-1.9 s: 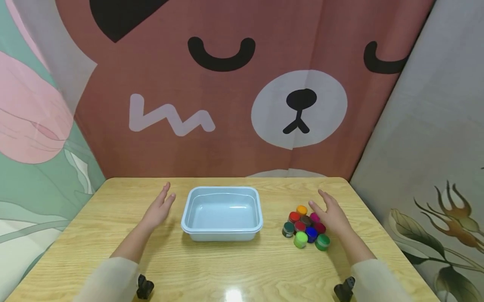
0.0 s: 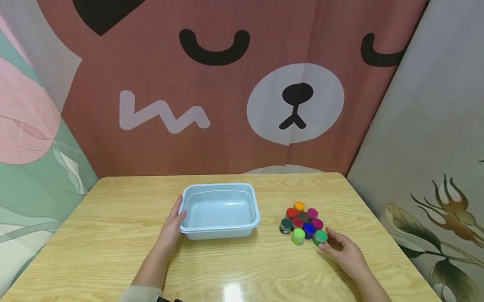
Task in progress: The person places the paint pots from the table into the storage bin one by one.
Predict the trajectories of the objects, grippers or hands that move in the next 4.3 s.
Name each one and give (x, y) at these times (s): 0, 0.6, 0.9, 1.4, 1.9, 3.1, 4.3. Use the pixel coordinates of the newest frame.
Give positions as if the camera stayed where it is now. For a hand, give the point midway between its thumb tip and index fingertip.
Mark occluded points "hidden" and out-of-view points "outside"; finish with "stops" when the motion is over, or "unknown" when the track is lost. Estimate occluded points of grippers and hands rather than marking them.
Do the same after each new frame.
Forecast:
green paint pot: (320, 238) (320, 238) (320, 237) (324, 234) (305, 220) (260, 193) (213, 192)
right hand: (324, 237) (323, 236) (323, 236) (325, 232) (308, 217) (261, 191) (213, 193)

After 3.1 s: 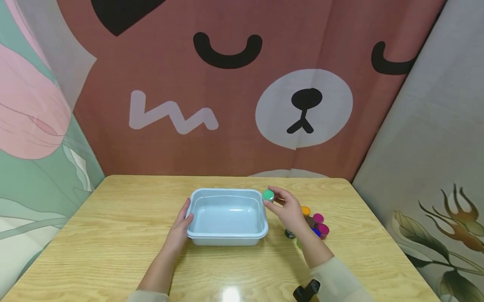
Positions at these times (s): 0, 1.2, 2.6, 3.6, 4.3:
green paint pot: (268, 196) (221, 193) (203, 206) (205, 210) (205, 211)
right hand: (268, 194) (220, 194) (202, 207) (204, 209) (210, 200)

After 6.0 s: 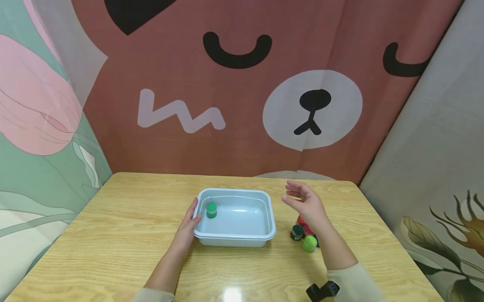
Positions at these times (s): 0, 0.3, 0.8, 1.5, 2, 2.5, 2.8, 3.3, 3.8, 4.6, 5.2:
magenta paint pot: (329, 234) (329, 234) (329, 234) (329, 234) (329, 234) (330, 234) (331, 233) (334, 228) (330, 219) (307, 202) (287, 195)
right hand: (287, 190) (304, 196) (327, 211) (336, 228) (331, 232) (330, 234) (332, 233) (335, 227) (330, 215) (309, 200) (286, 193)

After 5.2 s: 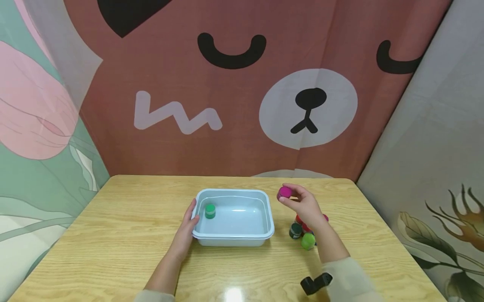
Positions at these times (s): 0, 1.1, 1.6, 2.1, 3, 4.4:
magenta paint pot: (284, 194) (238, 190) (225, 193) (221, 203) (222, 209) (221, 211)
right hand: (283, 192) (236, 189) (223, 193) (219, 204) (220, 210) (224, 204)

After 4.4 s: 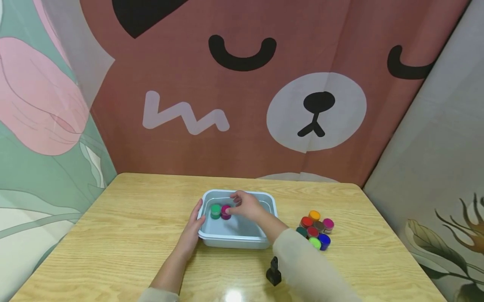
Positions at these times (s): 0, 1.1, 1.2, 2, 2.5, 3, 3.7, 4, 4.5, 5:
right hand: (229, 205) (259, 199) (264, 200) (304, 208) (320, 219) (325, 230) (327, 238) stops

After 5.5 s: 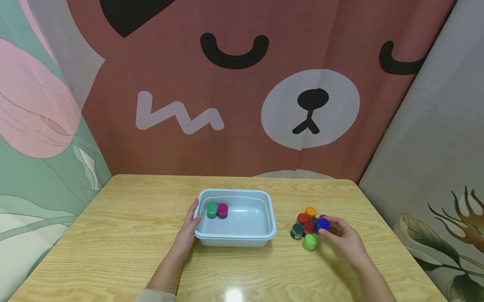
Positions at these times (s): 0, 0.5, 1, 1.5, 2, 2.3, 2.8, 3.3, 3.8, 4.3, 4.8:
blue paint pot: (322, 226) (314, 217) (300, 207) (285, 202) (269, 199) (259, 198) (247, 197) (238, 199) (235, 201) (234, 206) (234, 210)
right hand: (323, 223) (315, 212) (301, 204) (285, 198) (270, 196) (260, 196) (247, 195) (238, 198) (234, 201) (233, 207) (234, 211)

